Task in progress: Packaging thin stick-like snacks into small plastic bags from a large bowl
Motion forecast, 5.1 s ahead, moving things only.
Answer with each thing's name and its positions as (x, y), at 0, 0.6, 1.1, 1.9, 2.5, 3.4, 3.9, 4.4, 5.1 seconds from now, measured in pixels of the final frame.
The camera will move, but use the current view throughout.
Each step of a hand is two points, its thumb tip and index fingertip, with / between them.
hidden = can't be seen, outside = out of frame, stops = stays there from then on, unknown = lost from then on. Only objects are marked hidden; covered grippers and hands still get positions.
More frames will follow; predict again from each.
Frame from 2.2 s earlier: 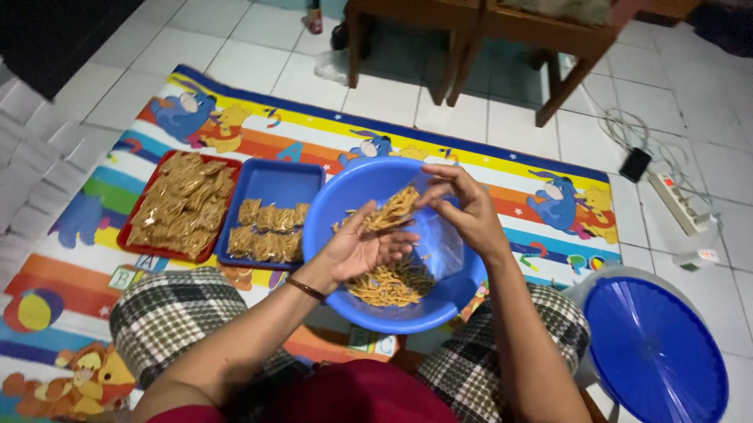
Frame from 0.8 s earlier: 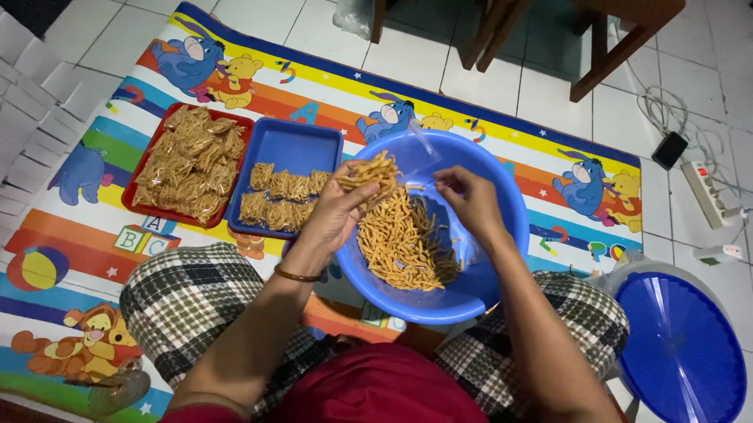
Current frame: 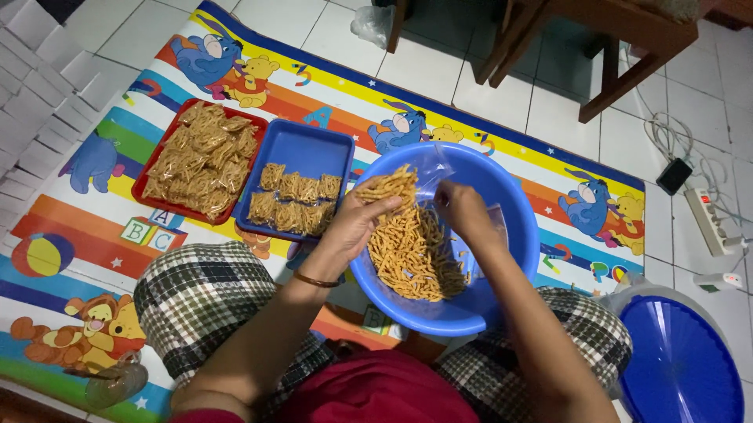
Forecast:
small clear plastic bag of snack sticks: (394, 186) (408, 192) (417, 204) (419, 203) (418, 202) (422, 205) (410, 200) (399, 188) (417, 206)
thin golden snack stick: hidden (477, 194) (459, 187) (457, 181) hidden hidden hidden hidden hidden
left hand: (398, 200)/(394, 177) (407, 209)/(401, 187) (423, 222)/(416, 192) (421, 211)/(421, 185) (421, 214)/(420, 191) (418, 220)/(414, 195) (398, 192)/(405, 181) (381, 180)/(390, 175) (418, 218)/(412, 191)
right hand: (441, 205)/(439, 200) (488, 180)/(484, 165) (470, 182)/(477, 172) (471, 191)/(480, 181) (455, 188)/(459, 175) (440, 201)/(444, 173) (464, 184)/(468, 154) (440, 205)/(437, 198) (457, 189)/(440, 188)

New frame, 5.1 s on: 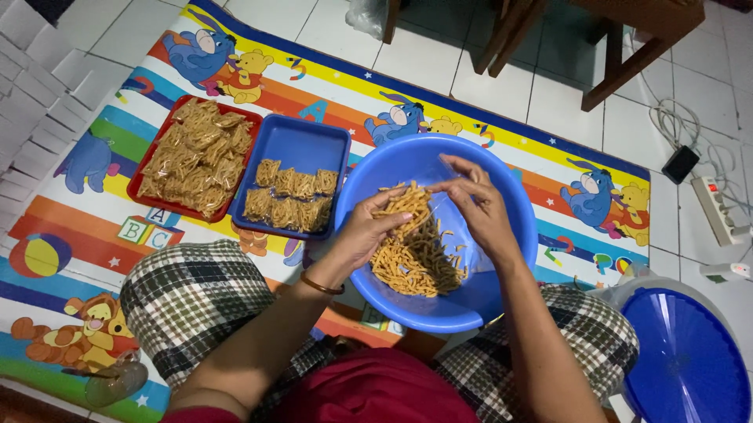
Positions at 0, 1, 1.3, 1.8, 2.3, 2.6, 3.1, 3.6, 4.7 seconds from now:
small clear plastic bag of snack sticks: (408, 206) (409, 215) (409, 214) (410, 218) (388, 191) (388, 184) (394, 193) (400, 200) (421, 235)
left hand: (409, 219)/(404, 191) (402, 203)/(408, 196) (401, 202)/(406, 195) (407, 218)/(411, 203) (389, 183)/(399, 176) (383, 188)/(387, 176) (365, 169)/(403, 176) (379, 180)/(408, 186) (422, 263)/(428, 238)
right hand: (447, 188)/(430, 188) (438, 199)/(423, 198) (443, 194)/(427, 193) (431, 208)/(419, 200) (451, 193)/(449, 179) (418, 238)/(411, 235) (384, 268)/(380, 264) (422, 229)/(421, 211) (439, 208)/(442, 194)

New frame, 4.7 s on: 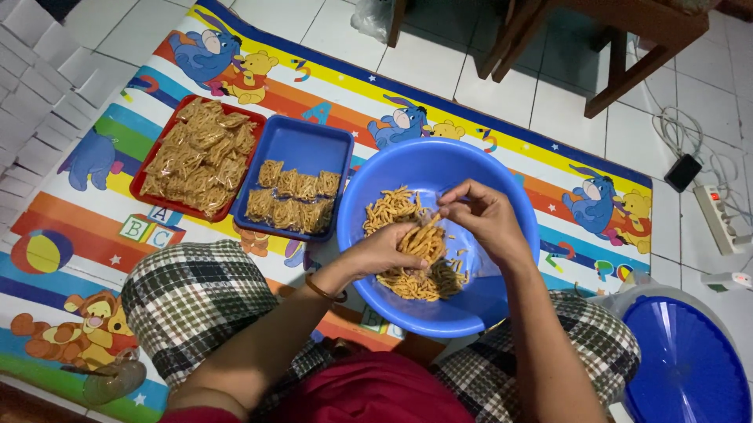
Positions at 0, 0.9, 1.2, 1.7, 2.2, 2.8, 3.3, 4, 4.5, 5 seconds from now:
small clear plastic bag of snack sticks: (421, 239) (421, 236) (417, 240) (413, 219) (415, 214) (452, 249) (510, 166) (537, 182) (510, 193) (402, 213)
left hand: (422, 267)/(428, 241) (413, 234)/(422, 223) (420, 252)/(427, 234) (417, 237)/(421, 221) (415, 221)/(413, 199) (435, 235)/(458, 210) (592, 303)/(632, 331) (584, 398)/(589, 410) (534, 400)/(541, 405) (404, 220)/(409, 201)
right hand: (440, 212)/(443, 198) (439, 207)/(424, 186) (441, 208)/(416, 194) (499, 262)/(490, 250) unknown

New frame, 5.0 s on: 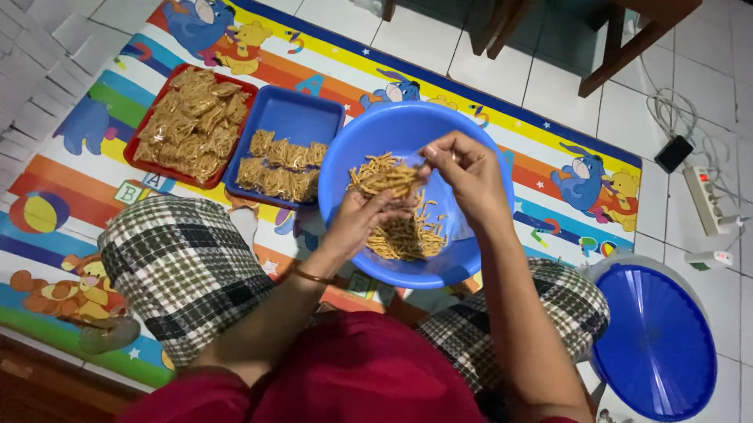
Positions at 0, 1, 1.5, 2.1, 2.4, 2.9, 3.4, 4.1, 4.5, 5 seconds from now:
small clear plastic bag of snack sticks: (391, 181) (347, 154) (353, 155) (365, 161) (370, 167) (384, 177) (387, 183) (386, 181) (387, 181) (380, 181)
left hand: (392, 190)/(399, 172) (341, 163)/(344, 154) (346, 167)/(351, 160) (359, 166)/(358, 154) (371, 184)/(363, 156) (379, 194)/(373, 162) (390, 203)/(385, 168) (387, 201)/(380, 167) stops
right hand: (429, 146)/(426, 146) (395, 213)/(398, 178) (399, 194)/(392, 176) (368, 204)/(365, 203) (412, 191)/(410, 184) (448, 169)/(444, 157) (430, 168)/(439, 156) (418, 173)/(434, 156) (423, 171)/(436, 162) (405, 172)/(417, 154)

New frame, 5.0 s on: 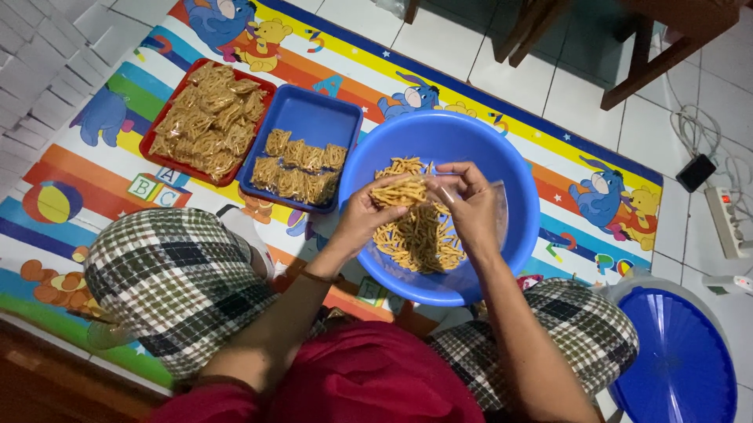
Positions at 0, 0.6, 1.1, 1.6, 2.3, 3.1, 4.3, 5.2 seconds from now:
small clear plastic bag of snack sticks: (402, 192) (394, 176) (402, 180) (400, 185) (410, 197) (409, 206) (388, 197) (416, 221)
left hand: (407, 212)/(401, 175) (384, 187)/(383, 166) (391, 191)/(389, 173) (393, 190)/(393, 170) (401, 204)/(401, 182) (407, 206)/(410, 187) (396, 204)/(398, 182) (418, 245)/(420, 209)
right hand: (430, 183)/(443, 166) (432, 209)/(430, 207) (422, 209)/(415, 210) (483, 180)/(482, 171) (443, 189)/(443, 188) (434, 196)/(434, 192) (448, 232)/(448, 225) (464, 181)/(466, 172)

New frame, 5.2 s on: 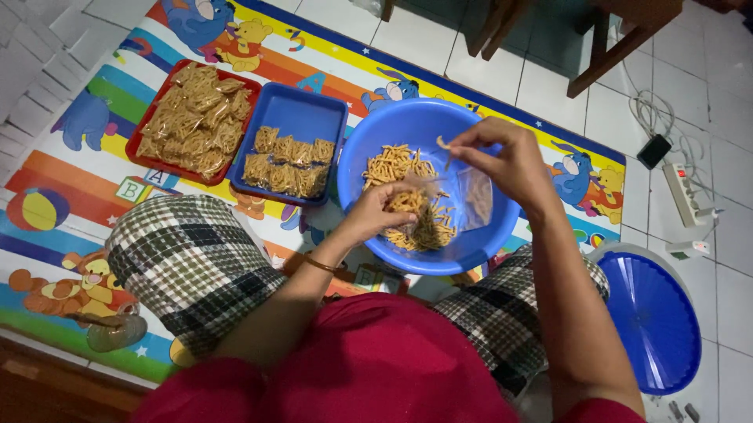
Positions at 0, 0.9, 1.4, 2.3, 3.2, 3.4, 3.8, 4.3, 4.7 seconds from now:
small clear plastic bag of snack sticks: (407, 201) (412, 210) (413, 212) (420, 218) (391, 178) (391, 179) (405, 191) (403, 199) (403, 197)
left hand: (410, 223)/(410, 190) (414, 231)/(417, 201) (416, 234)/(420, 206) (410, 214)/(417, 190) (404, 189)/(397, 174) (403, 192)/(398, 180) (406, 204)/(408, 196) (411, 219)/(410, 198) (408, 218)/(408, 198)
right hand: (451, 154)/(452, 147) (452, 167)/(452, 165) (428, 193)/(426, 192) (424, 184)/(417, 179) (455, 148)/(456, 145) (443, 186)/(441, 185) (429, 156)/(429, 153) (427, 182)/(430, 180) (426, 187)/(431, 185)

